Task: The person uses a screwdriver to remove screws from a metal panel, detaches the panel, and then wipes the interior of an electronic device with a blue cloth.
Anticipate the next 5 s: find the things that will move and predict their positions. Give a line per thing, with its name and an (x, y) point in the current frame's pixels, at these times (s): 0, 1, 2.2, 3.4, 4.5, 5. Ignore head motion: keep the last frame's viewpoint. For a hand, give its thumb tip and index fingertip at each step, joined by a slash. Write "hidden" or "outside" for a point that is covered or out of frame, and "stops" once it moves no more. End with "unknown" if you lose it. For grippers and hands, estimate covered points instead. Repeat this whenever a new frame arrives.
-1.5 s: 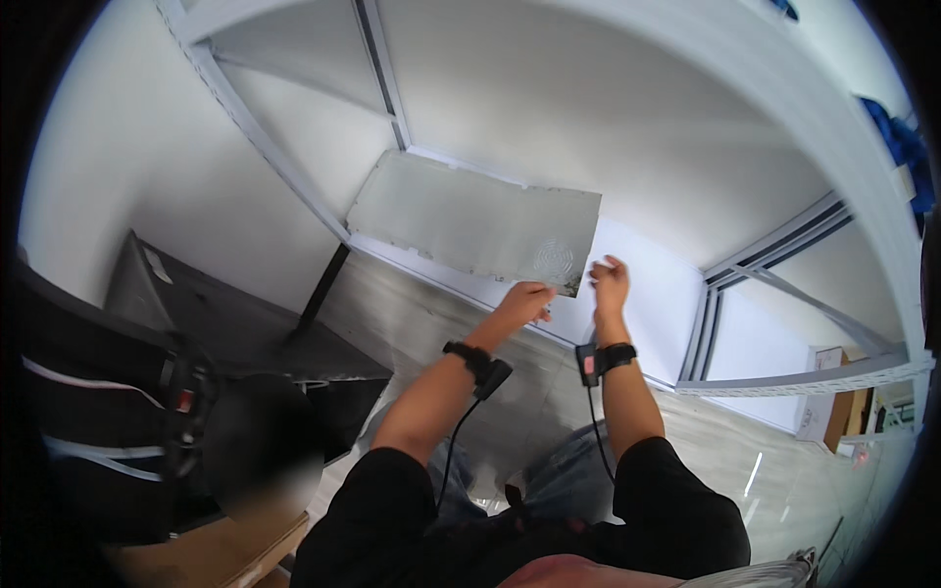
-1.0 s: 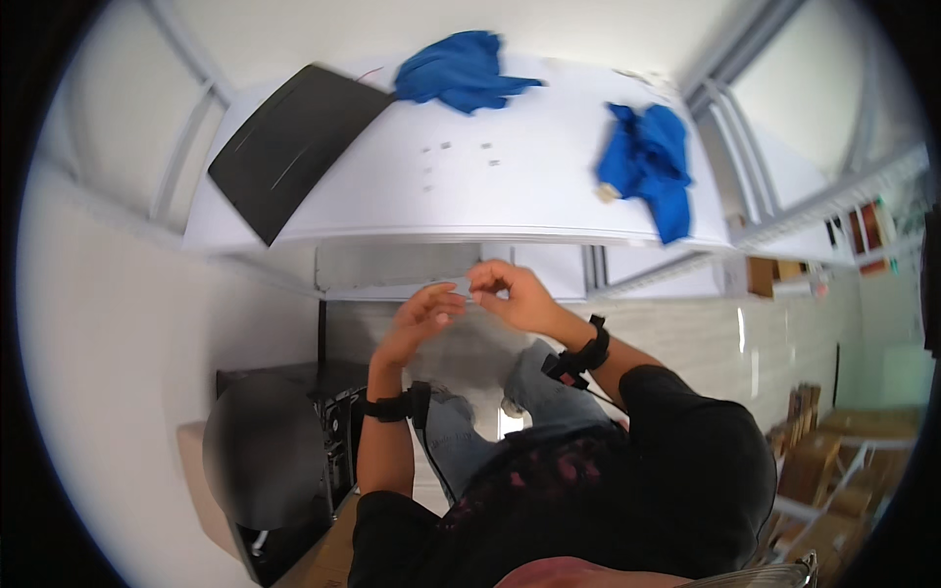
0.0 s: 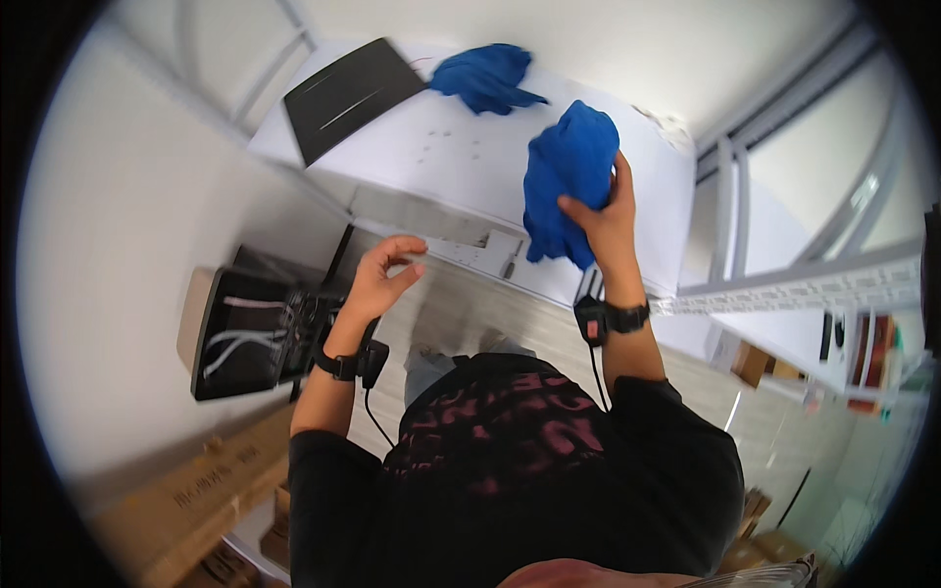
blue cloth: (568, 176) (204, 370) (221, 285) (226, 269) (251, 380) (238, 370)
left hand: (421, 270)/(421, 241) (205, 414)/(218, 378) (220, 386)/(208, 377) (222, 386)/(210, 377) (212, 384)/(188, 364) (211, 372)/(192, 344)
right hand: (560, 199)/(602, 150) (232, 394)/(188, 371) (238, 293)/(210, 287) (240, 277)/(215, 266) (270, 388)/(247, 380) (249, 379)/(225, 373)

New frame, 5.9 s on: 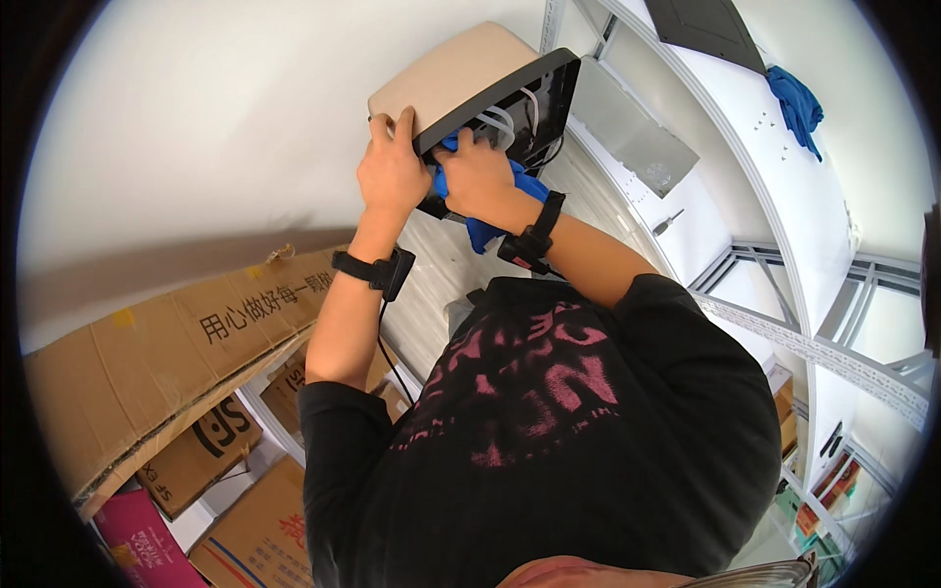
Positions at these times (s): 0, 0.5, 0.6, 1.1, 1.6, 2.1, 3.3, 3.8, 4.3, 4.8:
blue cloth: (445, 176) (447, 167) (458, 157) (437, 189) (475, 144) (473, 220) (477, 144) (458, 153) (449, 188) (416, 213)
left hand: (411, 155)/(410, 109) (408, 162)/(408, 113) (408, 161)/(408, 113) (409, 157)/(405, 112) (411, 166)/(407, 114) (414, 162)/(406, 116) (412, 168)/(406, 117) (405, 168)/(405, 118) (388, 167)/(385, 141) (371, 169)/(392, 170)
right hand: (456, 187)/(445, 160) (467, 180)/(442, 144) (476, 172)/(451, 134) (445, 185)/(432, 166) (497, 153)/(482, 122) (446, 187)/(437, 164) (495, 155)/(486, 117) (475, 168)/(459, 133) (476, 204)/(441, 177) (438, 223)/(403, 190)

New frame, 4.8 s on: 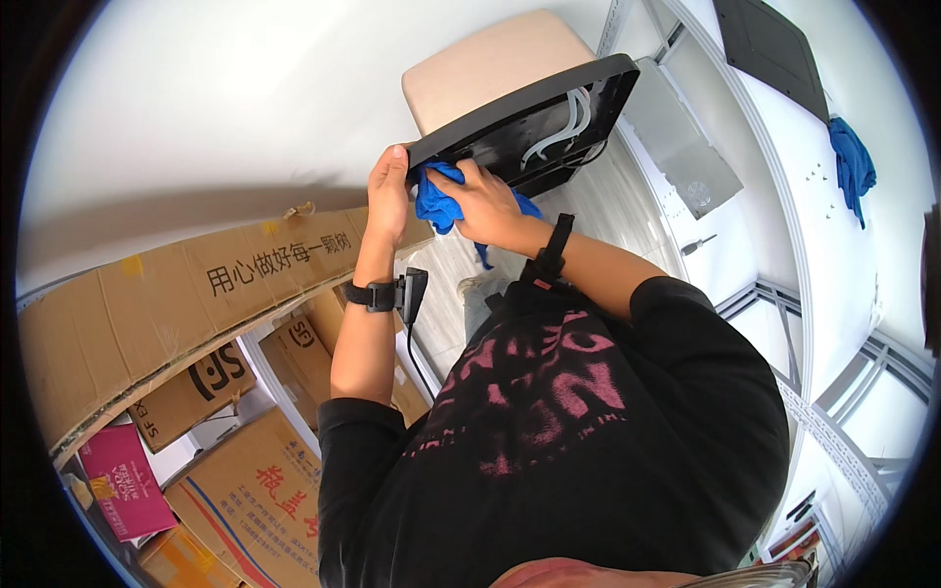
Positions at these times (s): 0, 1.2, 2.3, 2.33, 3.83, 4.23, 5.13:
blue cloth: (438, 197) (454, 201) (480, 197) (476, 195) (470, 207) (479, 221) (478, 205)
left hand: (397, 146)/(420, 149) (396, 147)/(422, 148) (404, 173)/(419, 162) (414, 179)/(424, 167) (437, 192)/(433, 177) stops
right hand: (459, 210)/(428, 172) (473, 211)/(442, 181) (497, 218)/(478, 183) (492, 218)/(474, 183) (481, 209)/(466, 194) (490, 227)/(472, 214) (492, 221)/(481, 191)

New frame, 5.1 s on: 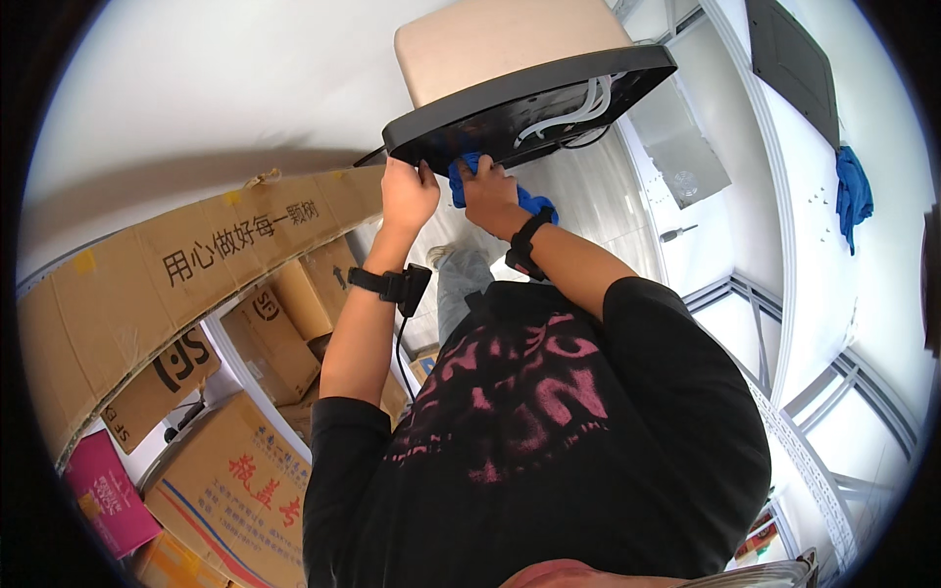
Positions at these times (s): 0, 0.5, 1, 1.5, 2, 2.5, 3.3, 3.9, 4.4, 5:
blue cloth: (462, 179) (459, 185) (456, 185) (498, 164) (500, 167) (519, 177) (513, 160) (544, 147) (545, 149) (575, 149)
left hand: (423, 160)/(419, 147) (423, 165)/(422, 148) (423, 163)/(421, 145) (463, 205)/(459, 184) (485, 195)/(478, 163) (487, 197)/(486, 151) (493, 181)/(492, 164) (506, 181)/(505, 149) (522, 177)/(520, 142) (521, 182)/(518, 142)
right hand: (476, 197)/(466, 164) (477, 201)/(460, 167) (471, 202)/(461, 165) (510, 187)/(506, 145) (508, 193)/(504, 151) (531, 196)/(515, 155) (516, 185)/(521, 144) (555, 172)/(552, 132) (549, 170)/(549, 136) (581, 171)/(579, 135)

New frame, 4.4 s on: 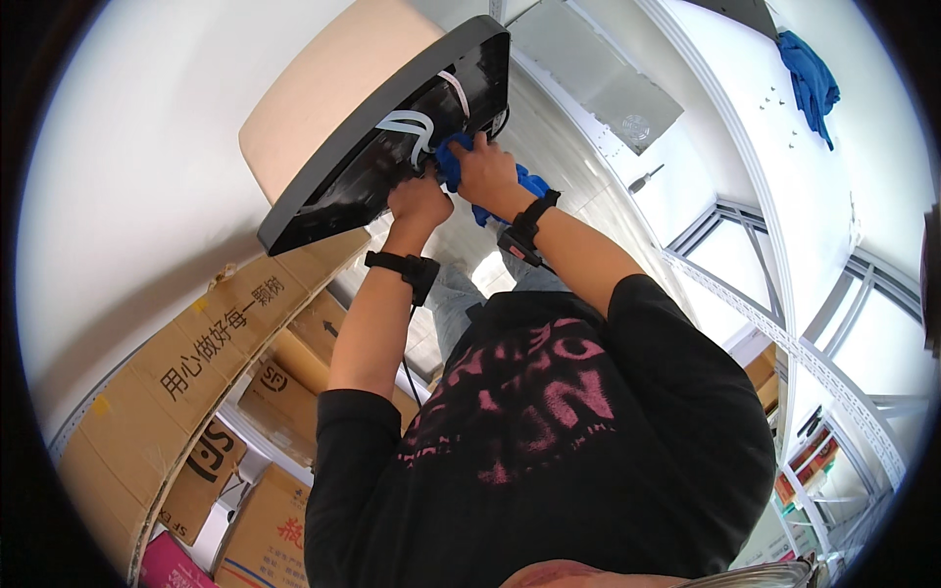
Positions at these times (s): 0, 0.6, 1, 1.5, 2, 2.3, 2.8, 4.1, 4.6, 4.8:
blue cloth: (451, 159) (480, 147) (473, 143) (479, 137) (478, 142) (483, 126) (487, 128) (481, 107) (475, 85) (472, 88)
left hand: (440, 195)/(428, 159) (439, 201)/(425, 161) (458, 185)/(441, 150) (448, 167)/(443, 157) (447, 167)/(444, 159) (446, 164)/(443, 161) (448, 164)/(445, 160) stops
right hand: (463, 179)/(452, 144) (495, 167)/(479, 132) (486, 160)/(472, 123) (494, 153)/(479, 117) (493, 160)/(479, 123) (500, 145)/(491, 102) (503, 148)/(496, 102) (496, 131)/(496, 79) (492, 117)/(490, 54) (487, 118)/(492, 55)

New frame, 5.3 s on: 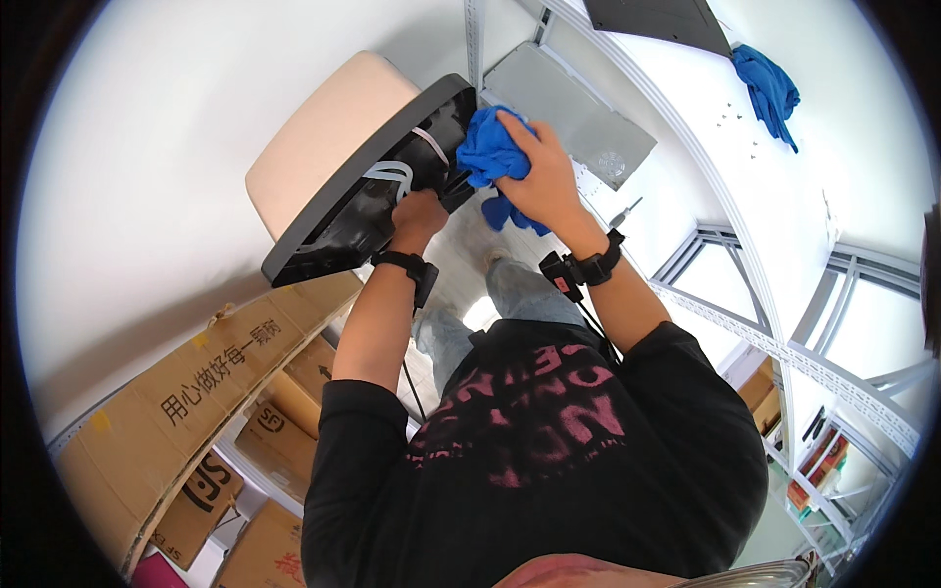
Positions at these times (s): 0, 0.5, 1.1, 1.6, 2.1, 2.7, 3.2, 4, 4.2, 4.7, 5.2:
blue cloth: (493, 148) (452, 106) (351, 140) (277, 239) (396, 100) (301, 200) (419, 96) (384, 251) (415, 253) (385, 244) (410, 220)
left hand: (435, 205)/(430, 201) (395, 252)/(398, 237) (286, 256)/(279, 244) (290, 253)/(284, 243) (291, 258)/(284, 246) (290, 257)/(285, 244) (281, 264)/(276, 249) (347, 266)/(335, 247) (362, 261)/(345, 241) (363, 250)/(330, 237) (356, 248)/(332, 238)
right hand: (502, 170)/(505, 111) (468, 129)/(451, 62) (371, 166)/(348, 118) (303, 264)/(260, 241) (419, 124)/(394, 77) (337, 211)/(296, 174) (444, 112)/(425, 61) (397, 268)/(385, 242) (420, 266)/(419, 247) (395, 253)/(381, 248) (414, 231)/(408, 220)

